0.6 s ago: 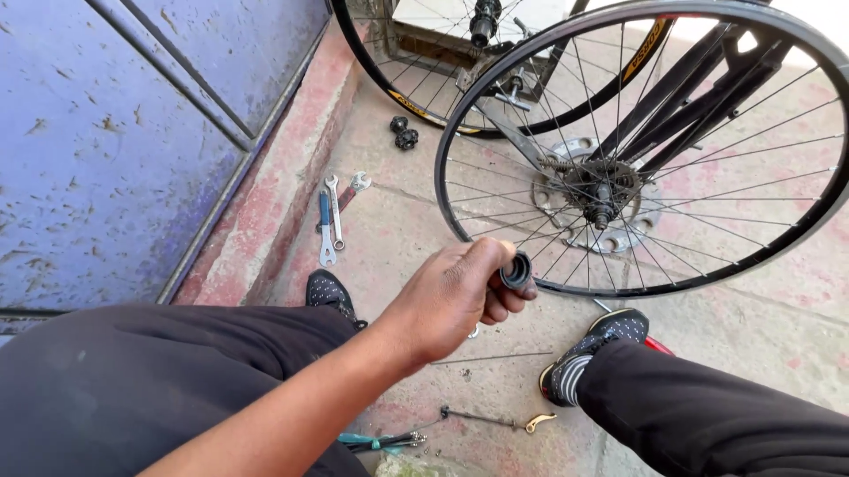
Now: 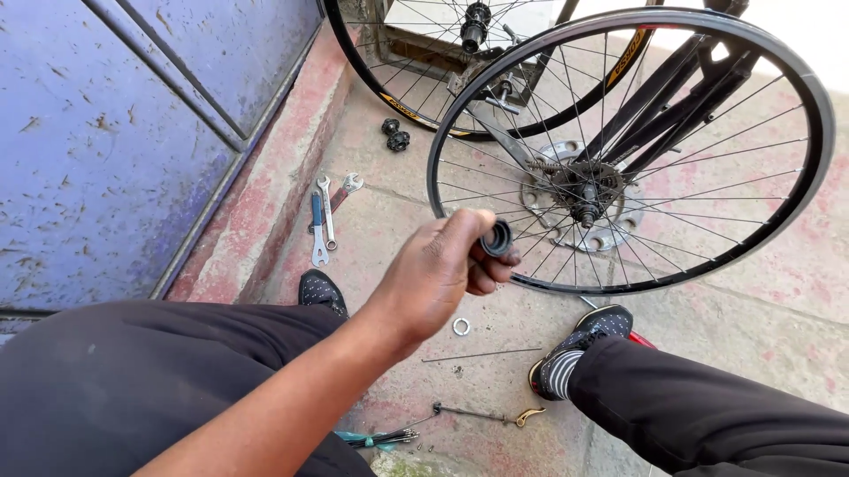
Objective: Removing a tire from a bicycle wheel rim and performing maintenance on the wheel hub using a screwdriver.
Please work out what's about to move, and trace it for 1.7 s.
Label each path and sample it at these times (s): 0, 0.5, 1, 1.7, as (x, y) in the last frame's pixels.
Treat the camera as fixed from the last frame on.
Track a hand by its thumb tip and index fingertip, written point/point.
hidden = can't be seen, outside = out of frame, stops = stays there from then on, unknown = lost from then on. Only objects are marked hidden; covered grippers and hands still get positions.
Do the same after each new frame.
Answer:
small black cylindrical hub part: (495, 238) (503, 227) (522, 273) (536, 255)
dirty beige rag: hidden (584, 334) (592, 348) (590, 306)
left hand: (489, 213)/(514, 261) (481, 207)/(514, 232) (507, 248)/(531, 285) (510, 231)/(563, 279)

